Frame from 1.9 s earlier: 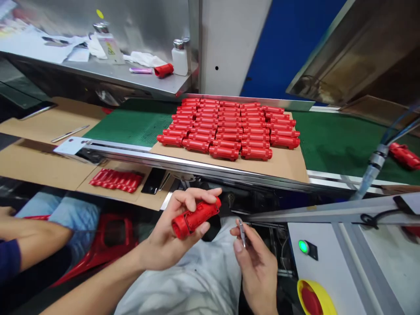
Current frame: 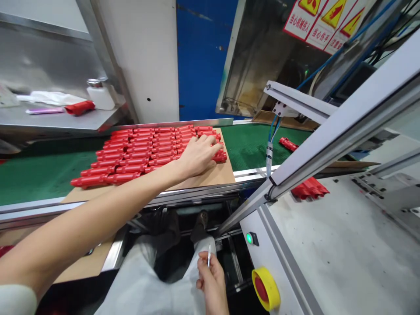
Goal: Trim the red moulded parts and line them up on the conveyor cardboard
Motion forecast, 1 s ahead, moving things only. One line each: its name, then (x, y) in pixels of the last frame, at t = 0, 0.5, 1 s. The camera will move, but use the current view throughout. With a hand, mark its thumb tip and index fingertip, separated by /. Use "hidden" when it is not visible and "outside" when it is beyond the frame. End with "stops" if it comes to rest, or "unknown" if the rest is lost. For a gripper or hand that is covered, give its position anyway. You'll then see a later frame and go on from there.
metal cutting nippers: (209, 256) (210, 263) (211, 276)
left hand: (216, 160)/(221, 150) (194, 252)/(194, 247) unknown

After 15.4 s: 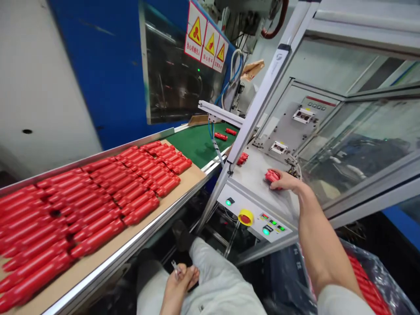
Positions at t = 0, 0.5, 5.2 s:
left hand: (195, 267)/(182, 277) (192, 258)/(184, 269) unknown
right hand: (270, 187)/(269, 173) (276, 176)/(277, 172) (270, 140)/(268, 143)

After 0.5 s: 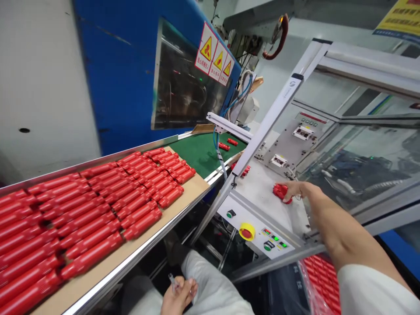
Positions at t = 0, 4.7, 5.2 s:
bunch of red moulded half shells: (282, 192) hidden (306, 192)
red moulded half shell: hidden (280, 160) (295, 160)
right hand: (279, 190)/(279, 185) (272, 152)/(270, 155) (287, 146)/(281, 150)

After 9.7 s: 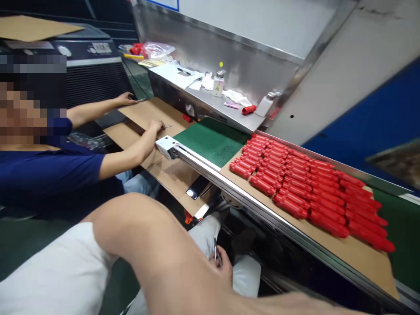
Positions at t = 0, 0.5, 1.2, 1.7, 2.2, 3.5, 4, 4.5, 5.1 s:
metal cutting nippers: hidden (229, 245) outside (290, 299) (286, 303) (277, 295) (274, 293) (274, 292) (272, 285)
red moulded part: hidden (232, 222) (233, 221) (256, 268) (269, 281) (254, 281) (252, 279) (252, 280) (255, 278)

